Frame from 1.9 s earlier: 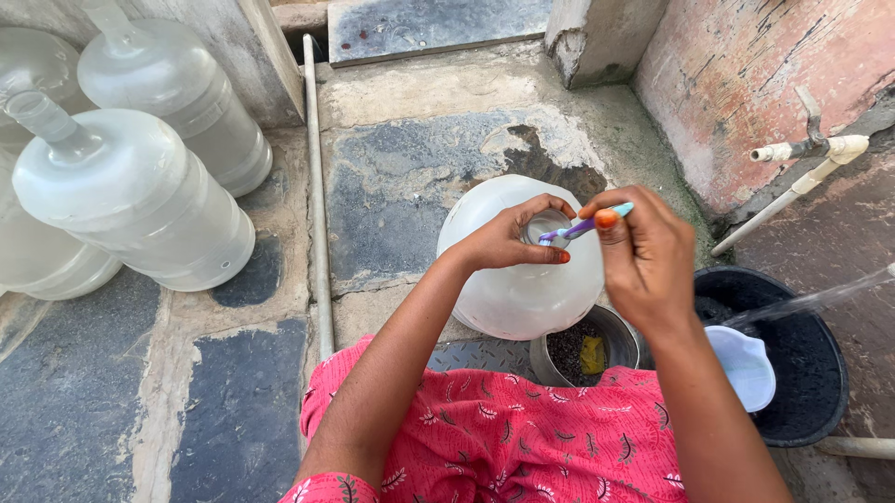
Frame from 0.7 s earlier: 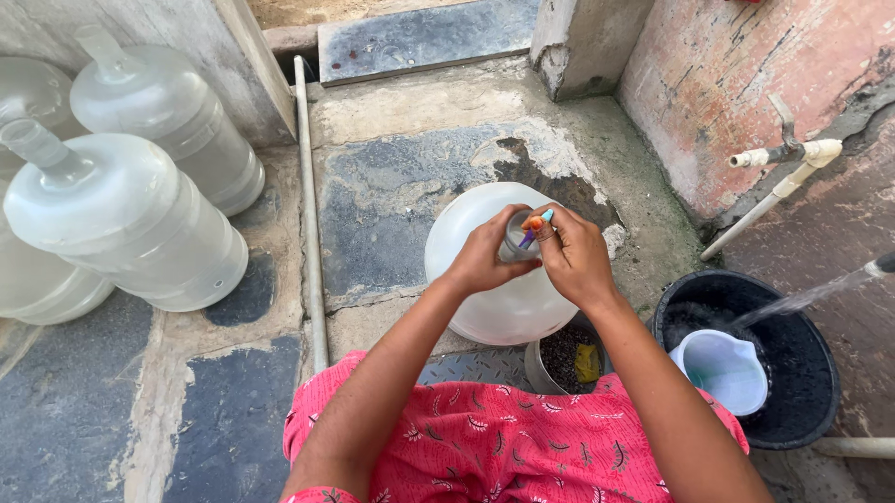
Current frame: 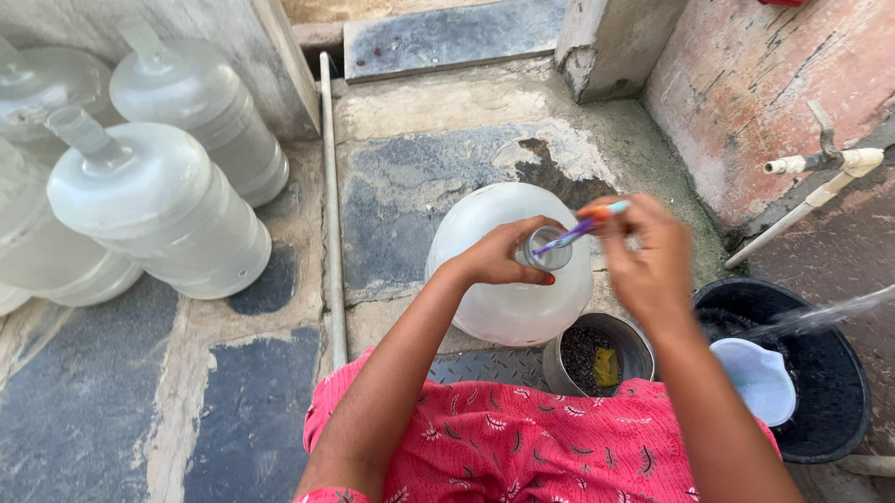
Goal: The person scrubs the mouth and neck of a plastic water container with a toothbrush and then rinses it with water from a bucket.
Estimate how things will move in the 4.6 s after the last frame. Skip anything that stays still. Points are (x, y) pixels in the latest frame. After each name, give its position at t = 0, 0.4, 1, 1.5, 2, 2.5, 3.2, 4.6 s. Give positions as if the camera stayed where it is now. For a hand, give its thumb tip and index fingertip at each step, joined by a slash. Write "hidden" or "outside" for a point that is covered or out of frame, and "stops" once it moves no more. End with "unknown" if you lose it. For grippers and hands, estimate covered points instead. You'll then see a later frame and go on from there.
purple and teal toothbrush: (579, 229) (543, 238) (552, 240) (576, 243) (586, 237) (561, 235) (577, 240) (540, 242)
left hand: (550, 286)/(561, 232) (551, 286)/(563, 225) (558, 263)/(565, 225) (560, 282)/(565, 241) (559, 277)/(562, 237) stops
right hand: (594, 215)/(582, 218) (543, 229)/(547, 234) (560, 230)/(554, 228) (594, 236)/(588, 234) (609, 224)/(598, 229) (573, 223)/(562, 226) (592, 232)/(585, 233) (543, 237)/(541, 232)

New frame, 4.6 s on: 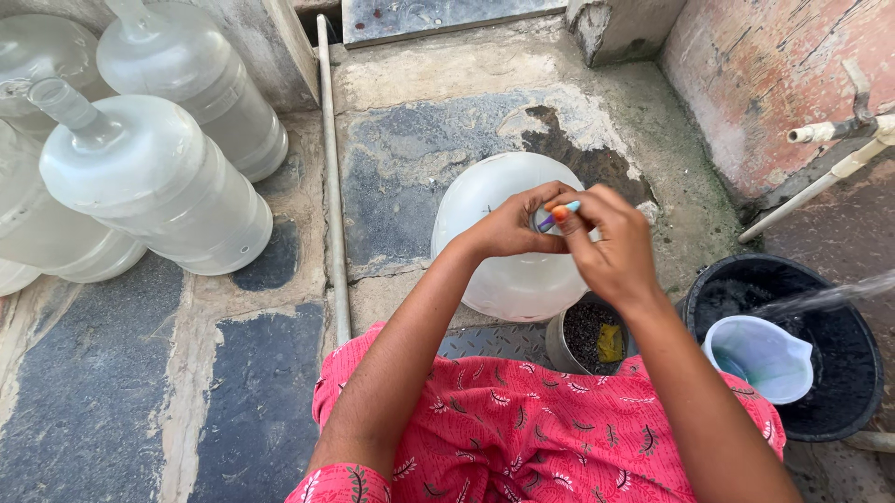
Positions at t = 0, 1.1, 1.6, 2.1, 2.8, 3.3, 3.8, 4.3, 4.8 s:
purple and teal toothbrush: (555, 217) (602, 205) (580, 200) (548, 213) (553, 217) (568, 217) (608, 213) (581, 208) (568, 213)
right hand: (558, 211)/(555, 206) (628, 188)/(609, 194) (599, 179)/(586, 189) (550, 203)/(546, 205) (552, 209)/(548, 207) (575, 211)/(569, 212) (636, 198)/(617, 205) (598, 187)/(586, 198) (573, 191)/(566, 205)

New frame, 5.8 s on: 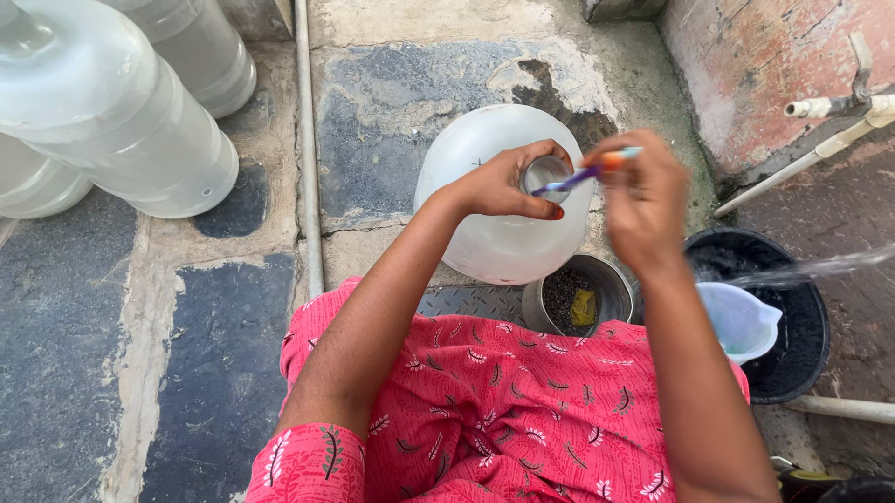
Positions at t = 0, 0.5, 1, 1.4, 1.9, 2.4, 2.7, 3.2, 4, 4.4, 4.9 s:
purple and teal toothbrush: (585, 173) (612, 170) (578, 164) (566, 173) (564, 170) (602, 156) (573, 165) (559, 170) (562, 170) stops
left hand: (556, 218)/(568, 171) (563, 220)/(566, 163) (565, 211)/(565, 148) (563, 208)/(565, 143) (548, 211)/(552, 147) (562, 213)/(557, 154) (563, 211)/(554, 156) (525, 199)/(543, 164) (518, 179)/(550, 150) (525, 178)/(551, 152) (547, 224)/(561, 167)
right hand: (605, 149)/(593, 167) (650, 143)/(627, 159) (589, 142)/(583, 153) (571, 158)/(565, 169) (565, 158)/(560, 164) (638, 130)/(612, 147) (584, 147)/(572, 161) (560, 152)/(556, 164) (564, 150)/(557, 163) (562, 153)/(558, 164) (573, 153)/(566, 162)

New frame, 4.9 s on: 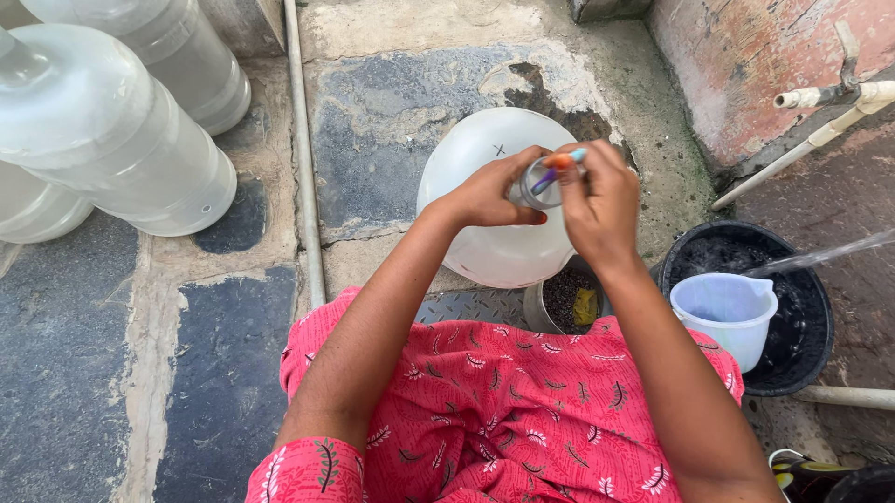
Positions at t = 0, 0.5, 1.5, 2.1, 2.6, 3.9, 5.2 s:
purple and teal toothbrush: (555, 172) (552, 180) (549, 149) (537, 127) (550, 160) (563, 163) (569, 154)
large translucent plastic water container: (505, 197) (507, 196) (518, 181) (504, 180) (497, 196) stops
left hand: (540, 225)/(551, 168) (557, 223)/(567, 149) (559, 163)/(571, 161) (547, 145)/(558, 142) (536, 154)/(556, 141) (540, 185)/(562, 155) (557, 221)/(563, 166)

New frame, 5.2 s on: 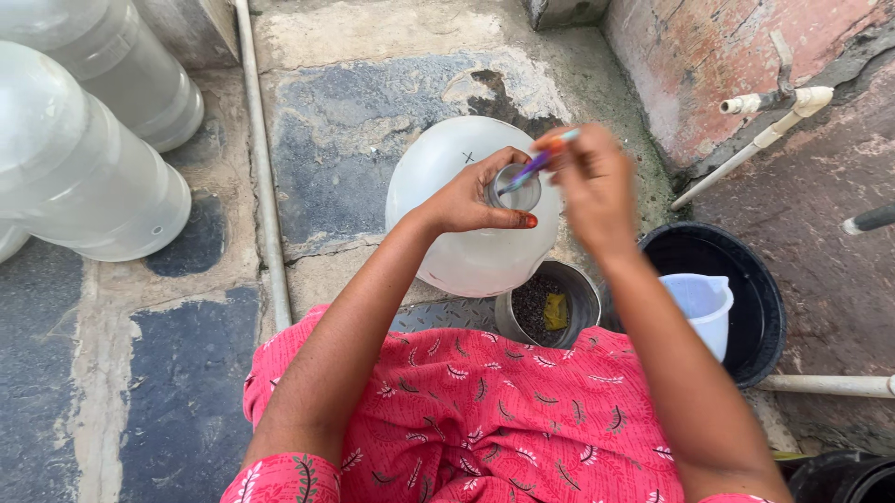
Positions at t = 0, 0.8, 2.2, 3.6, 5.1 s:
purple and teal toothbrush: (537, 162) (550, 156) (524, 171) (576, 154) (566, 174)
left hand: (530, 227)/(532, 173) (512, 226)/(521, 162) (513, 222)/(517, 163) (510, 226)/(521, 167) (507, 228)/(519, 168)
right hand: (559, 140)/(547, 153) (582, 131)/(563, 140) (542, 149)/(534, 155) (604, 121)/(586, 135) (583, 151)/(578, 161)

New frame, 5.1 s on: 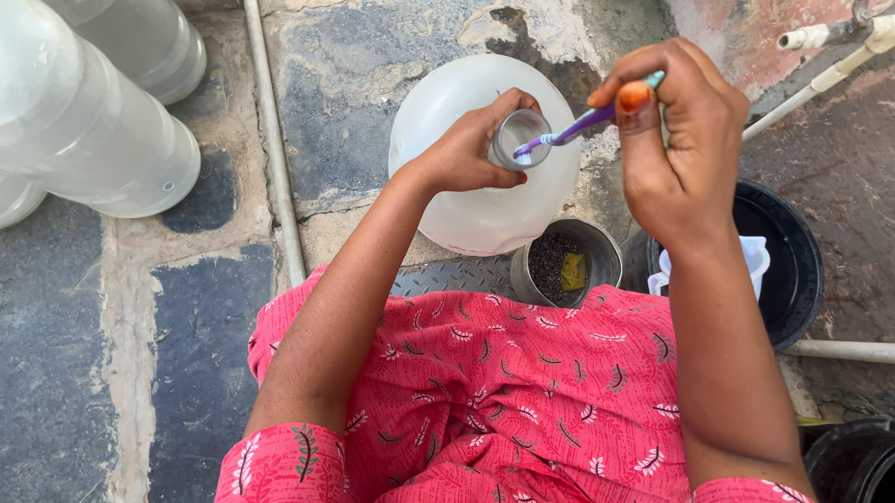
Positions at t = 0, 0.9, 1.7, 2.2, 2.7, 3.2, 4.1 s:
purple and teal toothbrush: (587, 120) (539, 111) (527, 132) (530, 128) (523, 131) (556, 111) (522, 146)
right hand: (609, 91)/(602, 104) (561, 83)/(550, 96) (542, 109)/(538, 113) (541, 107)/(534, 106) (531, 118)/(523, 121) (585, 72)/(571, 82) (533, 148)/(534, 130)

